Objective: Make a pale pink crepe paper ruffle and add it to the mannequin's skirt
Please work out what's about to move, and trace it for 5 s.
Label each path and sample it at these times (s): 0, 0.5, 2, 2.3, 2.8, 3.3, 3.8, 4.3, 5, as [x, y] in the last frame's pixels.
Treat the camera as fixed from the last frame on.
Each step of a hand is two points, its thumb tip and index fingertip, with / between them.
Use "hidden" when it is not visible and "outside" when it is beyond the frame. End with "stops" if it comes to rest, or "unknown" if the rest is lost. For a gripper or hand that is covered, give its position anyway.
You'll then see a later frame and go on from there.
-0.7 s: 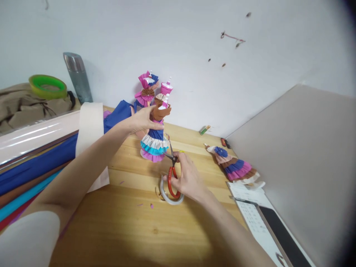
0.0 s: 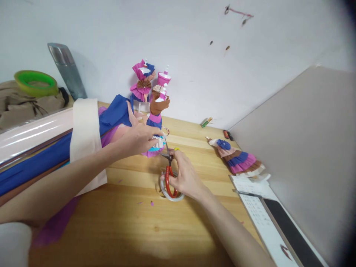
red-handled scissors: [170, 169] [170, 168] hidden hidden hidden hidden [192, 162] [192, 162] hidden
left hand: [155, 139]/[164, 138] [158, 134]/[156, 141] [158, 137]/[159, 144] [155, 138]/[155, 147] [148, 130]/[152, 132] [138, 141]/[145, 143] [138, 133]/[143, 129] [144, 135]/[146, 129] [143, 138]/[145, 128]
right hand: [163, 174]/[166, 157] [164, 172]/[167, 155] [162, 140]/[163, 146] [159, 143]/[159, 149] [164, 137]/[165, 142] [163, 139]/[163, 142] [157, 143]/[157, 147] [158, 142]/[159, 145] [160, 142]/[160, 144]

